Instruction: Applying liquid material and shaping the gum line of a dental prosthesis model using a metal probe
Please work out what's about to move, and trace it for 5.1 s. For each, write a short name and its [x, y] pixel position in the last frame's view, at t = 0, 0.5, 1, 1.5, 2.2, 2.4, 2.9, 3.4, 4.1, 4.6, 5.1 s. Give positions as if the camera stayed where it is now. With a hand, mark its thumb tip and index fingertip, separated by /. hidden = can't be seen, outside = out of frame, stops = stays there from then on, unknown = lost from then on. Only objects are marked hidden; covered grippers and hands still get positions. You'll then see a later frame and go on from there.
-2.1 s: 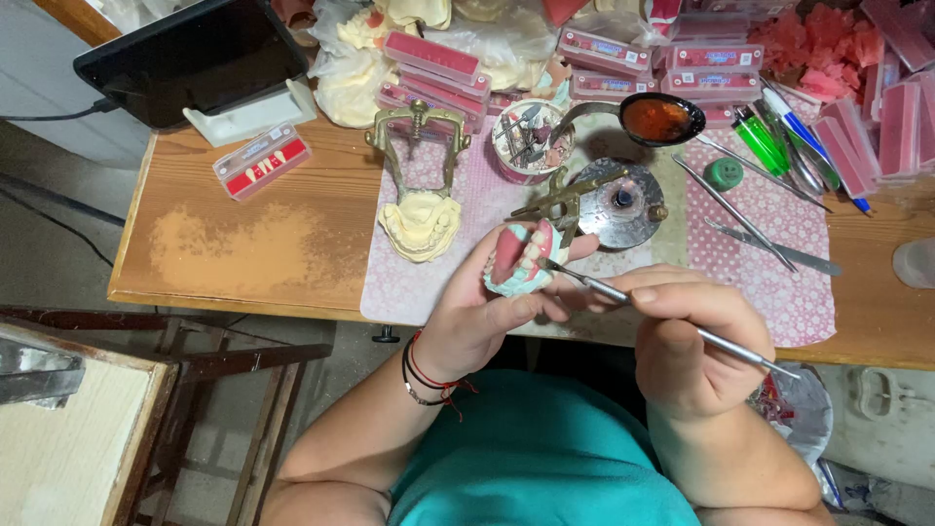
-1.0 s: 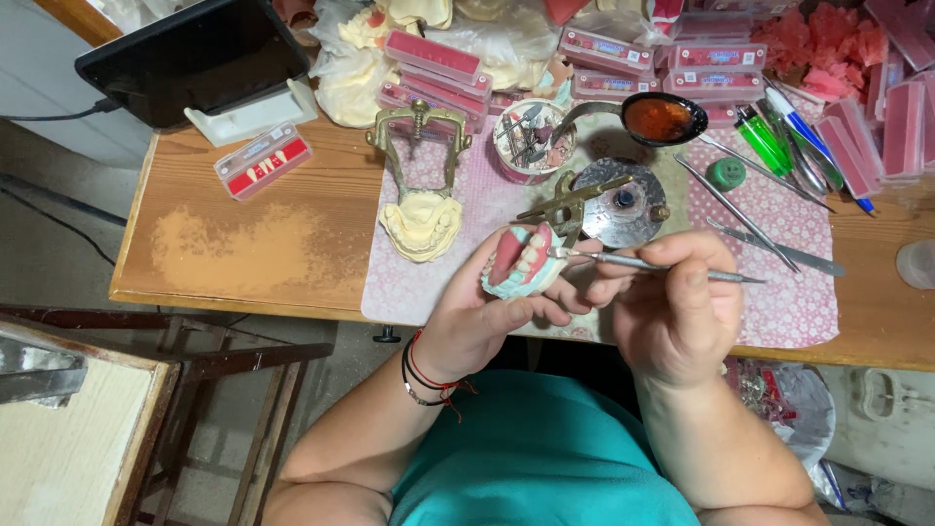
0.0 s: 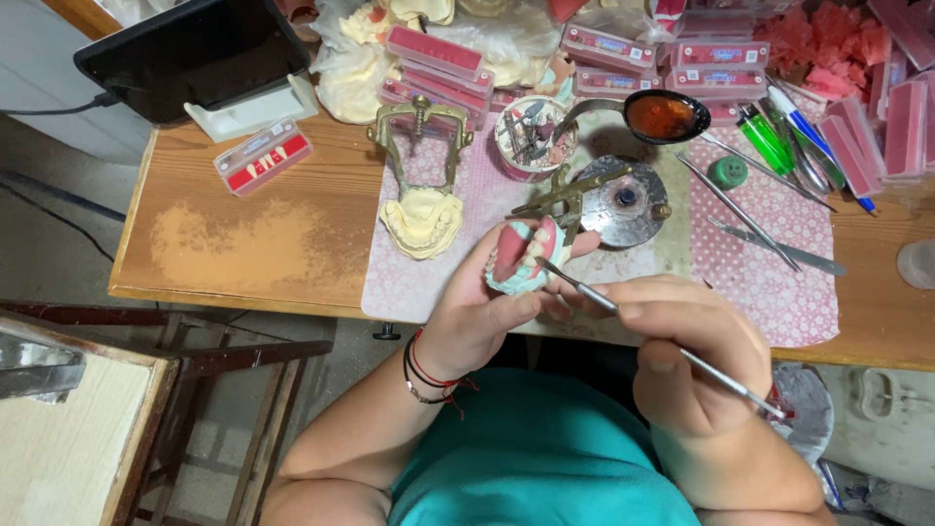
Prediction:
teal denture model on brass articulator: [526, 254] [527, 254] [523, 253] [525, 255] [526, 258] [527, 258] [527, 258] [527, 259] [513, 256] stops
slim metal wax probe: [657, 336] [657, 349] [657, 272] [638, 276] [636, 251] [633, 244] [632, 268] [635, 246] [735, 213] stops
left hand: [542, 301]/[551, 237] [544, 301]/[553, 240] [531, 302]/[546, 245] [530, 301]/[556, 245] [537, 304]/[554, 253] [536, 305]/[554, 255] [530, 309]/[553, 229] [528, 314]/[551, 241] [526, 303]/[547, 233] [494, 295]/[504, 235] [521, 293]/[503, 238]
right hand: [663, 354]/[631, 317] [649, 366]/[625, 324] [685, 272]/[648, 266] [666, 283]/[632, 272] [670, 248]/[637, 245] [671, 241]/[637, 235] [667, 264]/[626, 258] [681, 247]/[639, 234] [754, 198]/[722, 202] [750, 196]/[724, 205] [762, 200]/[725, 207]

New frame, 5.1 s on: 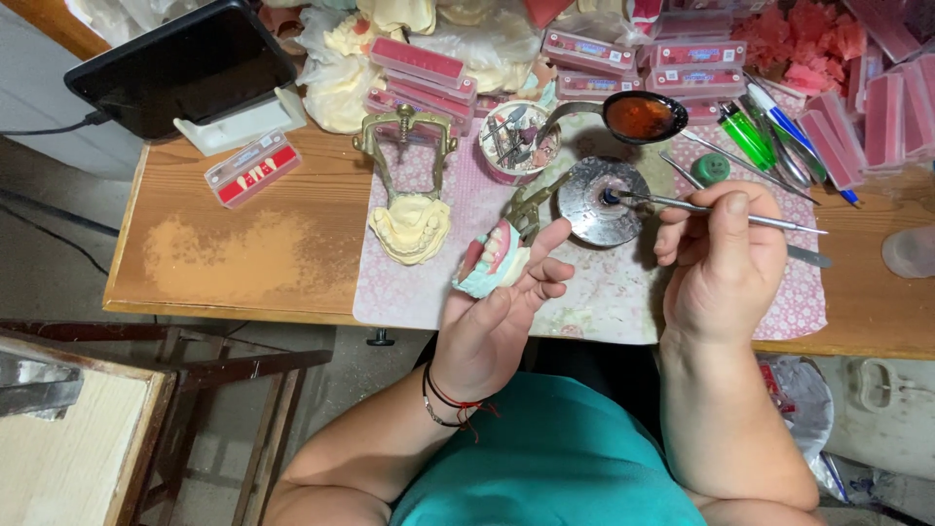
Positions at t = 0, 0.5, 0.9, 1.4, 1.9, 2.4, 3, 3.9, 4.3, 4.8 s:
slim metal wax probe: [720, 212] [754, 175] [765, 210] [634, 304] [633, 310] [637, 313] [634, 307] [746, 169] [641, 290] [617, 301]
left hand: [507, 293]/[486, 239] [507, 288]/[509, 225] [508, 292]/[522, 234] [510, 300]/[515, 231] [512, 302]/[513, 233] [514, 301]/[517, 234] [513, 303]/[516, 233] [508, 300]/[501, 237] [506, 302]/[470, 256] [501, 301]/[482, 242]
right hand: [738, 194]/[705, 203] [749, 154]/[729, 155] [771, 195]/[752, 194] [646, 307]/[622, 295] [633, 309]/[611, 300] [637, 312]/[613, 303] [643, 311]/[614, 300] [754, 151]/[731, 151] [664, 296]/[635, 282] [627, 306]/[602, 295]

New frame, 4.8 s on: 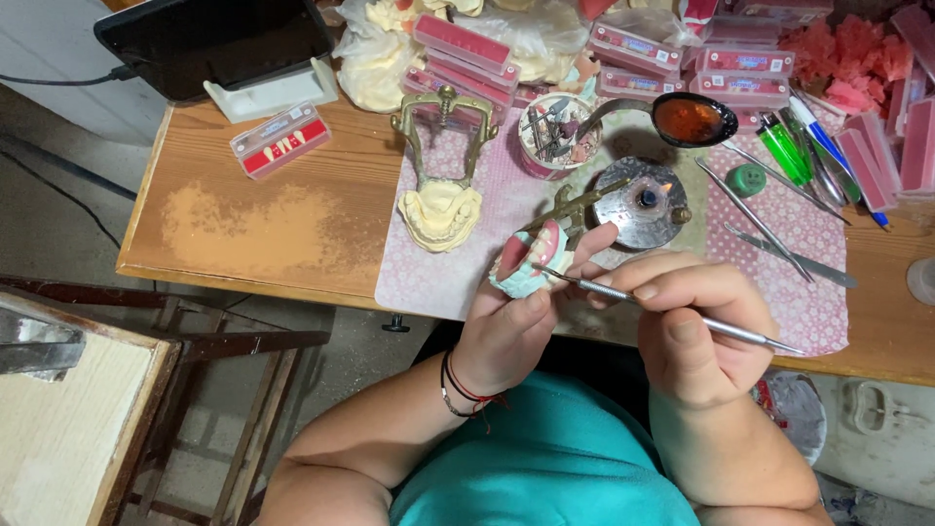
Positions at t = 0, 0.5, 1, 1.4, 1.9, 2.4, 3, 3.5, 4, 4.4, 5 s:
slim metal wax probe: [668, 308] [674, 315] [671, 313] [669, 308] [680, 290] [670, 291] [665, 302] [666, 292] [667, 282] stops
left hand: [541, 298]/[529, 236] [543, 297]/[533, 233] [541, 299]/[514, 242] [539, 302]/[514, 248] [541, 299]/[513, 249] [541, 299]/[513, 245] [540, 300]/[519, 241] [541, 298]/[521, 238] [541, 298]/[521, 238] [542, 297]/[536, 228] [543, 300]/[516, 246]
right hand: [681, 314]/[649, 300] [686, 320]/[655, 305] [684, 319]/[652, 305] [681, 313]/[650, 300] [710, 301]/[669, 282] [695, 301]/[654, 284] [689, 314]/[643, 296] [690, 301]/[653, 283] [692, 288]/[657, 272] stops

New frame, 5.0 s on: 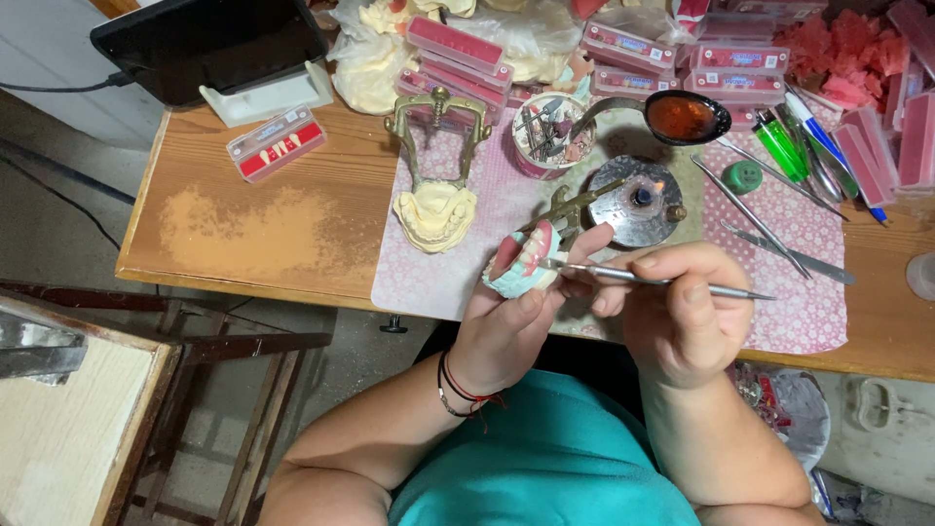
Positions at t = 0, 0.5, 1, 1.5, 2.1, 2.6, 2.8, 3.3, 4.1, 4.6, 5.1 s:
slim metal wax probe: [659, 281] [646, 302] [649, 317] [679, 327] [761, 214] [765, 216] [767, 217] [767, 217] [672, 361] [660, 372] [659, 379]
left hand: [537, 300]/[508, 247] [535, 301]/[513, 243] [537, 300]/[545, 235] [539, 299]/[550, 240] [544, 296]/[550, 237] [554, 295]/[568, 234] [558, 296]/[570, 234] [555, 290]/[565, 229] [549, 297]/[573, 284] [550, 298]/[574, 245] [552, 300]/[577, 245]
right hand: [686, 287]/[648, 270] [667, 313]/[632, 294] [666, 326]/[628, 308] [687, 335]/[656, 313] [788, 195]/[751, 201] [789, 197]/[752, 203] [790, 199]/[753, 205] [789, 197]/[754, 206] [659, 374]/[633, 326] [639, 385]/[616, 335] [634, 394]/[612, 345]

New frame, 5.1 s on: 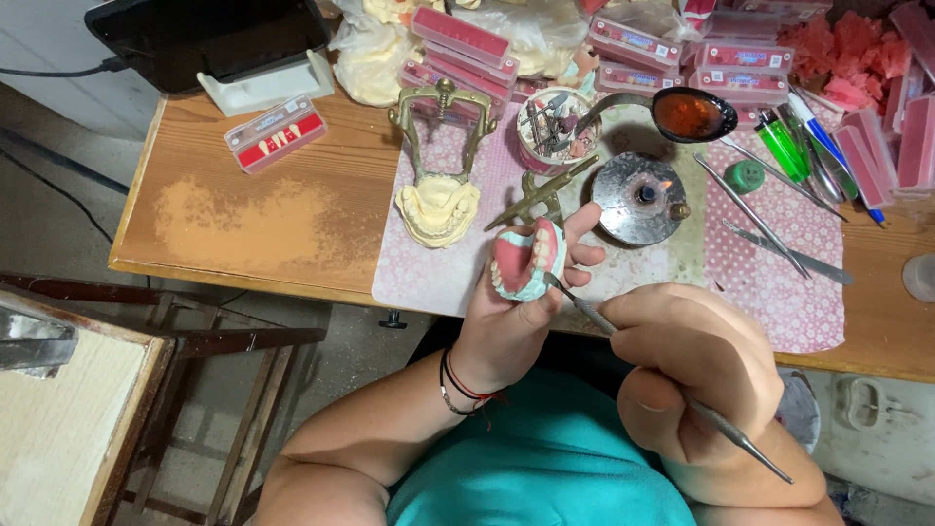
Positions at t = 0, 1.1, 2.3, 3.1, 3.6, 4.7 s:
slim metal wax probe: [669, 378] [669, 377] [769, 223] [672, 324] [773, 281] [732, 255]
left hand: [558, 297]/[582, 243] [560, 297]/[583, 252] [535, 288]/[543, 222] [541, 292]/[553, 231] [539, 288]/[543, 226] [522, 283]/[573, 235]
right hand: [645, 393]/[620, 343] [652, 390]/[624, 342] [795, 204]/[748, 209] [695, 348]/[648, 312] [793, 284]/[755, 263] [729, 262]/[728, 249]

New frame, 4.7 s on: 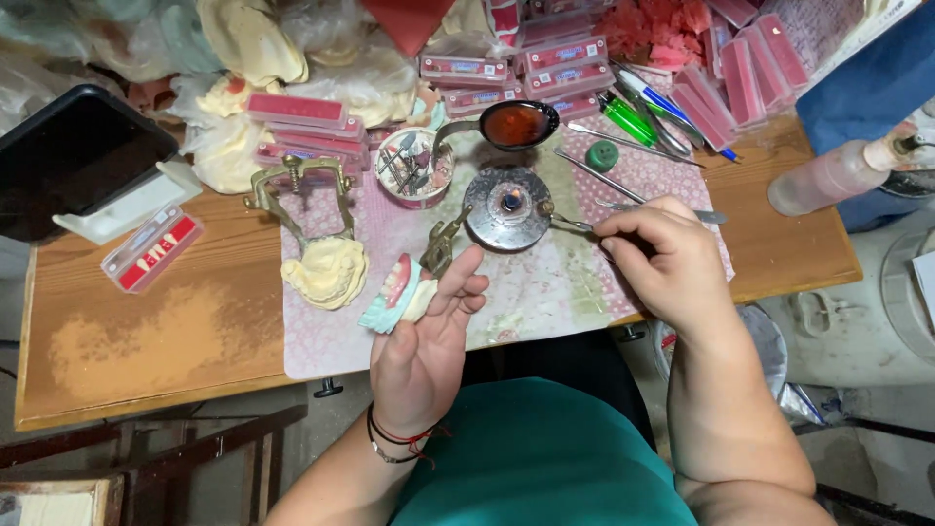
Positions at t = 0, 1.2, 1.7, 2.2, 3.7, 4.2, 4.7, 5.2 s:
slim metal wax probe: [602, 234] [586, 243] stops
long metal wax spatula: [606, 180] [588, 297] [551, 325] [548, 351] [562, 331] [570, 316] [569, 307] [576, 297]
left hand: [399, 327]/[438, 267] [420, 326]/[379, 284] [423, 334]/[378, 295] [425, 328]/[420, 266] [430, 341]/[389, 293] [434, 343]/[388, 298] [438, 338]/[393, 292] [439, 339]/[393, 288]
right hand: [606, 239]/[599, 229] [512, 314]/[547, 289] [468, 328]/[502, 315] [457, 337]/[491, 333] [464, 338]/[494, 327] [468, 329]/[503, 316] [466, 317]/[499, 306] [473, 296]/[508, 290]

